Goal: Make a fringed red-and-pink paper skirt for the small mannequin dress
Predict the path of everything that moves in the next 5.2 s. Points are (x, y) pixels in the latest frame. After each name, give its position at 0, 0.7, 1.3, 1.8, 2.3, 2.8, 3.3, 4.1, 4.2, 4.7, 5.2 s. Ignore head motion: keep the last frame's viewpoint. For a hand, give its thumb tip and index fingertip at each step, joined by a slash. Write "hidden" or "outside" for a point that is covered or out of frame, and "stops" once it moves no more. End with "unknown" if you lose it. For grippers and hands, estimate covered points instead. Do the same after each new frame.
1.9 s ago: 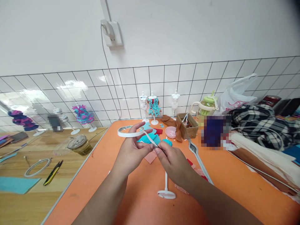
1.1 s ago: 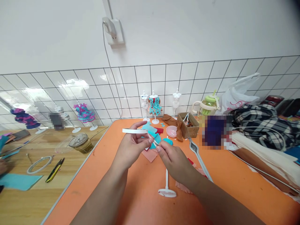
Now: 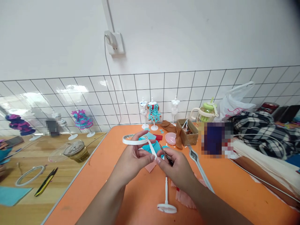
white double-sided tape roll: (135, 139) (131, 136) (130, 138) (135, 140) (134, 141) (130, 139) (138, 141) (134, 142) stops
small black thread snips: (168, 158) (164, 151) (158, 158) (160, 155) (159, 154) (169, 158) (174, 151) (160, 154) stops
left hand: (156, 155)/(147, 131) (154, 152)/(145, 128) (153, 152)/(142, 127) (158, 156)/(147, 129) (159, 155)/(145, 127) (157, 153)/(143, 125) (163, 162)/(150, 129) (159, 158)/(146, 128) (160, 158)/(146, 128) stops
right hand: (157, 158)/(158, 161) (162, 153)/(161, 157) (159, 159)/(162, 168) (158, 157)/(162, 165) (158, 156)/(163, 165) (163, 158)/(166, 156) (164, 153)/(164, 155) (161, 157)/(164, 166) stops

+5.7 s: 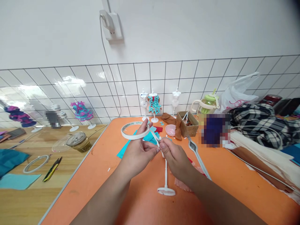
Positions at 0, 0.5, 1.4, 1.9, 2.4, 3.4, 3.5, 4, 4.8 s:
white double-sided tape roll: (135, 130) (139, 128) (140, 135) (142, 138) (136, 133) (134, 132) (135, 132) (136, 133) (138, 135)
small black thread snips: (159, 141) (179, 139) (169, 147) (169, 148) (175, 144) (159, 143) (159, 143) (160, 142) (176, 142)
left hand: (161, 146)/(147, 117) (165, 152)/(153, 121) (158, 142)/(158, 139) (165, 152)/(161, 134) (158, 146)/(152, 122) (160, 146)/(150, 119) (160, 146)/(150, 119) (161, 147)/(151, 120) (162, 152)/(154, 122)
right hand: (161, 143)/(162, 152) (168, 139)/(167, 138) (161, 148)/(162, 154) (161, 150)/(163, 156) (163, 144)/(168, 149) (161, 145)/(162, 157) (161, 145)/(162, 156) (160, 144)/(163, 155) (165, 144)/(166, 146)

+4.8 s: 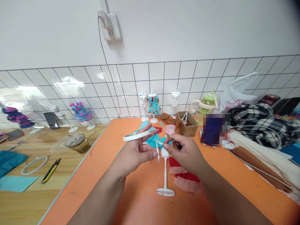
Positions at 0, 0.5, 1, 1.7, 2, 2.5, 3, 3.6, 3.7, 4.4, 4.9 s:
white double-sided tape roll: (136, 136) (130, 132) (133, 133) (136, 134) (137, 135) (140, 133) (143, 134) (147, 130) (147, 132) (148, 131) (156, 130)
small black thread snips: (174, 142) (173, 134) (156, 143) (158, 143) (159, 144) (167, 151) (170, 144) (166, 144) (165, 144) (167, 141) (170, 147)
left hand: (161, 152)/(153, 122) (156, 142)/(144, 119) (157, 146)/(146, 120) (160, 150)/(151, 122) (162, 151)/(151, 122) (152, 137)/(156, 134) (153, 136)/(158, 139) (157, 141)/(162, 144) (157, 141)/(162, 142) (156, 146)/(157, 131) (161, 149)/(160, 132)
right hand: (164, 144)/(165, 146) (168, 139)/(166, 136) (157, 146)/(156, 152) (159, 144)/(158, 152) (159, 144)/(157, 153) (160, 153)/(158, 154) (159, 146)/(158, 142) (156, 152)/(161, 153) (156, 151)/(160, 153) (156, 146)/(158, 147) (164, 148)/(164, 150)

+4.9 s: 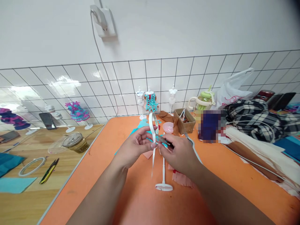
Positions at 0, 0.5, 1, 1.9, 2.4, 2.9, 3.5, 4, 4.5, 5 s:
white double-sided tape roll: (152, 127) (146, 129) (134, 126) (130, 126) (128, 127) (130, 127) (133, 128) (127, 126) (137, 129) (138, 131)
small black thread snips: (167, 143) (172, 140) (160, 139) (156, 144) (157, 145) (157, 143) (177, 140) (184, 133) (171, 138) (173, 139)
left hand: (157, 145)/(157, 129) (158, 143)/(160, 128) (154, 141)/(145, 117) (154, 145)/(141, 116) (153, 143)/(138, 118) (154, 143)/(140, 117) (155, 148)/(146, 116) (150, 142)/(138, 113) (159, 152)/(151, 119) (160, 151)/(151, 119)
right hand: (161, 145)/(161, 146) (165, 140)/(163, 141) (162, 142)/(161, 146) (154, 146)/(155, 151) (153, 147)/(156, 151) (154, 145)/(156, 151) (166, 140)/(164, 134) (182, 133)/(181, 133) (163, 139)/(162, 139) (162, 142)/(163, 145)

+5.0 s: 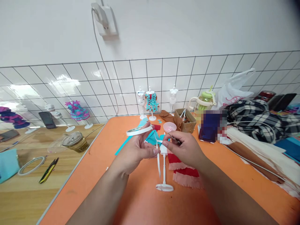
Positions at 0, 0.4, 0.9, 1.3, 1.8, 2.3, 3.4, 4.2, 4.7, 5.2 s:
white double-sided tape roll: (139, 131) (131, 126) (131, 127) (130, 127) (134, 127) (136, 129) (129, 126) (132, 128) (134, 129) (136, 129)
small black thread snips: (174, 139) (175, 135) (156, 144) (156, 144) (158, 143) (160, 143) (156, 142) (157, 144) (158, 143) (160, 142)
left hand: (161, 152)/(153, 119) (155, 142)/(141, 115) (156, 145)/(142, 119) (154, 143)/(140, 118) (159, 148)/(145, 119) (160, 151)/(148, 118) (154, 143)/(139, 114) (155, 146)/(141, 119) (156, 149)/(144, 120) (160, 149)/(146, 121)
right hand: (163, 142)/(164, 145) (166, 137)/(164, 128) (156, 146)/(155, 152) (156, 145)/(156, 151) (157, 144)/(153, 148) (159, 145)/(156, 150) (156, 145)/(152, 148) (156, 146)/(151, 146) (157, 145)/(153, 146) (160, 143)/(156, 144)

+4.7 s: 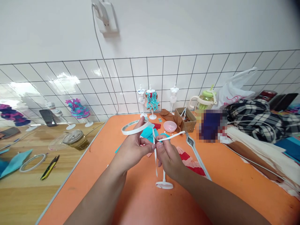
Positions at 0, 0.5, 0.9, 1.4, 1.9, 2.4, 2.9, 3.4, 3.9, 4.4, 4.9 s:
white double-sided tape roll: (135, 127) (137, 127) (137, 128) (138, 128) (132, 124) (130, 125) (144, 132) (143, 126) (138, 128) (142, 131) (139, 129)
small black thread snips: (159, 141) (160, 140) (161, 140) (161, 140) (161, 138) (193, 132) (170, 141) (168, 140) (166, 144) (167, 146) (172, 143)
left hand: (157, 147)/(145, 118) (160, 147)/(146, 119) (160, 146)/(147, 120) (160, 146)/(149, 121) (154, 142)/(141, 115) (153, 143)/(144, 116) (159, 140)/(162, 134) (154, 131)/(156, 129) (155, 136)/(153, 131) (156, 142)/(154, 133) (155, 145)/(152, 130)
right hand: (158, 143)/(154, 144) (160, 141)/(156, 142) (162, 141)/(157, 141) (162, 141)/(157, 142) (159, 140)/(155, 139) (180, 139)/(171, 142) (161, 145)/(165, 151) (158, 147)/(157, 146) (157, 153)/(156, 146) (158, 153)/(161, 145) (163, 143)/(165, 142)

